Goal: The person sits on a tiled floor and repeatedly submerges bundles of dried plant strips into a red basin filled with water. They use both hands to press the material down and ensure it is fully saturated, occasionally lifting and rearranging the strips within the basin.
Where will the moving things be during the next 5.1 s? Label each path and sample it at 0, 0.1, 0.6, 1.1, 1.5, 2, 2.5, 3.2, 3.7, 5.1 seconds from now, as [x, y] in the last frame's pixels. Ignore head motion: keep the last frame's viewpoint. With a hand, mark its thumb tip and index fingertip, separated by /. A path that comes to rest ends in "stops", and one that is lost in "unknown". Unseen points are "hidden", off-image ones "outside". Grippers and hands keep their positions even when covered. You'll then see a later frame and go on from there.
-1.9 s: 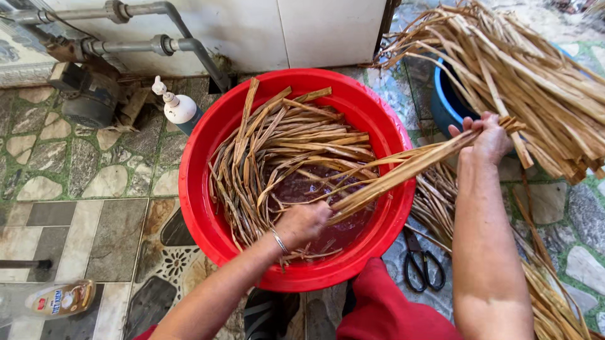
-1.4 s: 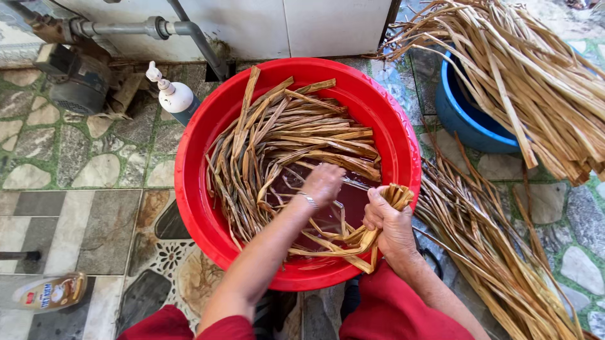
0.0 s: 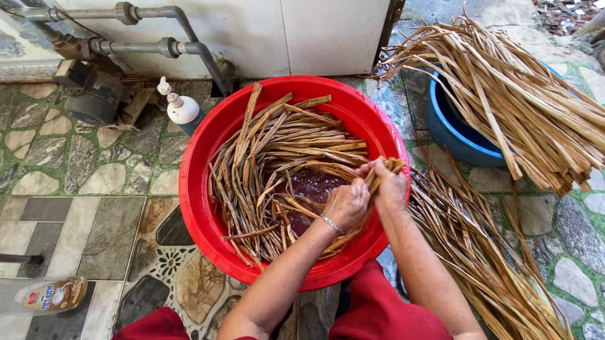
small bundle of dried plant strips: [364, 194] [377, 190] [386, 180] [346, 230] [355, 226] [352, 227] [355, 214] [378, 183] [393, 184] [358, 218]
left hand: [366, 188]/[361, 189] [365, 200]/[360, 201] [316, 219]/[312, 223] [308, 191]/[307, 187] [343, 192]/[345, 187] [334, 186]/[339, 187] [352, 190]/[351, 200] [367, 187]/[360, 194] [343, 219]/[338, 222] [354, 167]/[356, 160]
right hand: [379, 160]/[375, 163] [401, 150]/[396, 154] [468, 131]/[461, 135] [362, 184]/[358, 194] [373, 193]/[368, 196] [370, 188]/[367, 187] [365, 177]/[356, 174] [402, 142]/[395, 145] [469, 135]/[463, 134] [370, 181]/[372, 175]

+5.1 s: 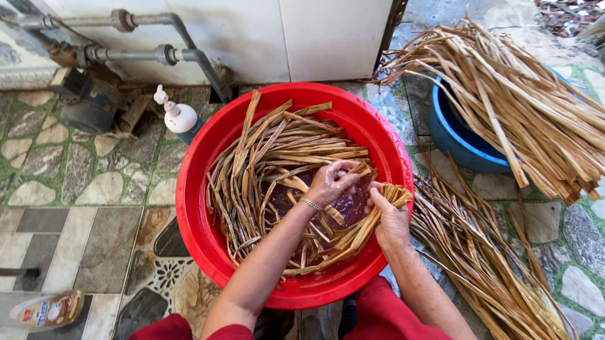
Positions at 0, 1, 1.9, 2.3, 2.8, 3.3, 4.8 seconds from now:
small bundle of dried plant strips: [361, 229] [382, 202] [354, 260] [356, 259] [362, 233] [366, 234] [361, 262]
left hand: [357, 176]/[358, 169] [365, 206]/[362, 202] [288, 184]/[299, 179] [357, 227]/[353, 223] [366, 183]/[366, 185] [368, 198]/[364, 209] [306, 182]/[306, 178]
right hand: [374, 191]/[375, 185] [411, 162]/[407, 163] [384, 199]/[374, 210] [371, 212]/[376, 219] [382, 192]/[378, 182] [380, 188]/[370, 180] [387, 212]/[377, 217]

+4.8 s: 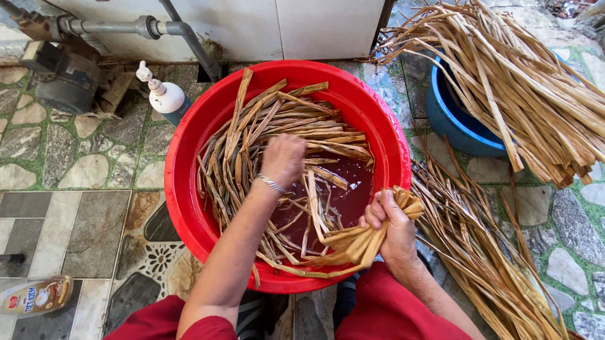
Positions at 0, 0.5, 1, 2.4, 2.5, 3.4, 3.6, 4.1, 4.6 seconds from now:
small bundle of dried plant strips: [359, 243] [359, 233] [366, 215] [422, 163] [401, 188] [360, 226] [359, 219] [376, 213] [409, 200]
left hand: [304, 163]/[303, 158] [339, 204]/[338, 203] [370, 171]/[374, 166] [305, 209]/[306, 209] [288, 209]/[292, 209] [307, 158]/[305, 164] [327, 165]/[329, 168] [375, 182]/[377, 172] [355, 208]/[350, 210]
right hand: [386, 193]/[376, 198] [367, 200]/[367, 193] [376, 172]/[375, 159] [511, 106]/[493, 113] [464, 128]/[449, 139] [371, 177]/[365, 177] [366, 175]/[360, 167] [389, 166]/[389, 163] [485, 149]/[478, 151]

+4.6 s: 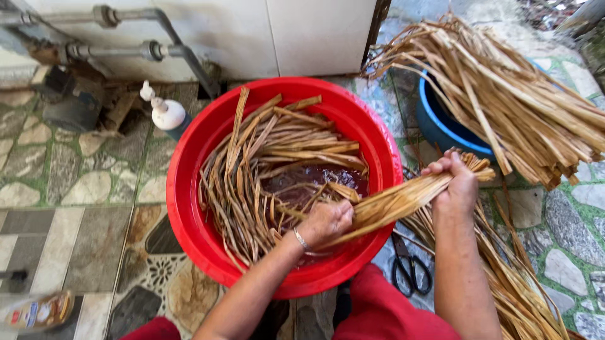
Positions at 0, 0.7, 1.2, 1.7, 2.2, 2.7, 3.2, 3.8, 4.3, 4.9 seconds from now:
small bundle of dried plant strips: [397, 201] [354, 197] [335, 226] [347, 215] [353, 205] [375, 192] [393, 176] [415, 150] [328, 216] [322, 206]
left hand: [346, 211]/[342, 213] [286, 173]/[287, 171] [295, 211]/[290, 202] [296, 161]/[296, 162] [344, 184]/[343, 171] [370, 184]/[362, 185] [340, 210]/[334, 212] [283, 218]/[284, 196] [291, 237]/[297, 224] [257, 224]/[262, 210]
right hand: [464, 151]/[458, 153] [368, 156]/[366, 158] [309, 213]/[307, 208] [342, 175]/[344, 172] [357, 168]/[352, 157] [390, 158]/[386, 159] [453, 133]/[446, 134] [493, 95]/[477, 100] [304, 223]/[303, 209] [312, 200]/[296, 188]

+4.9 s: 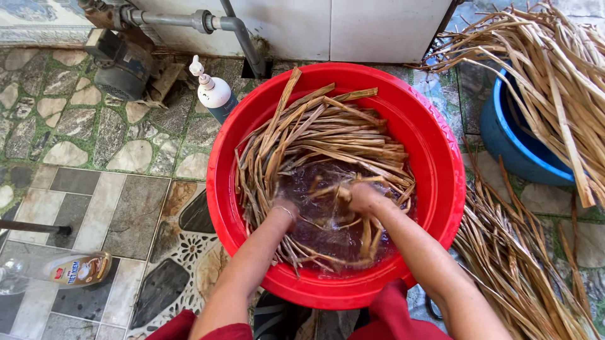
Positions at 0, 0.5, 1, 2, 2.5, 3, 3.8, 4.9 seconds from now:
small bundle of dried plant strips: [359, 208] [437, 152] outside [542, 331] [517, 271] stops
large bundle of wet plant strips: [298, 137] [298, 137] [298, 137] [298, 137] [309, 143] [297, 154] [314, 173] [318, 185]
left hand: [292, 219]/[298, 205] [299, 195]/[300, 179] [305, 219]/[310, 201] [303, 208]/[306, 194] [302, 166]/[289, 122] [296, 197]/[318, 161] [305, 180]/[285, 161] [307, 198]/[307, 188]
right hand: [354, 203]/[337, 187] [456, 102]/[460, 89] outside outside outside unknown

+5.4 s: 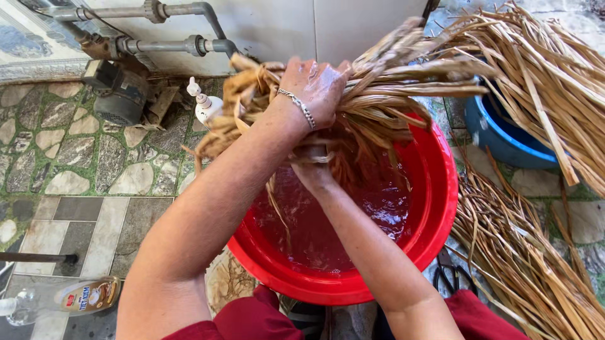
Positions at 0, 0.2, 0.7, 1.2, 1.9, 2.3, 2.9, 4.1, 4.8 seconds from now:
large bundle of wet plant strips: [326, 104] [318, 135] [284, 170] stops
single long plant strip: hidden hidden hidden hidden [426, 127] [415, 179] [464, 176] [419, 192] [439, 164]
left hand: [328, 101]/[335, 80] [309, 131]/[321, 106] [302, 188]/[315, 159] [325, 161]/[323, 156] [434, 98]/[439, 113] [448, 115]/[449, 136] [443, 214]/[441, 231] [363, 156]/[360, 155] [432, 177]/[421, 184]
right hand: [292, 154]/[287, 139] [290, 205]/[292, 191] [337, 231]/[335, 208] [344, 192]/[346, 193] [449, 82]/[423, 94] [457, 73]/[449, 84] [530, 91]/[522, 92] [404, 133]/[402, 139] [476, 109]/[470, 108]

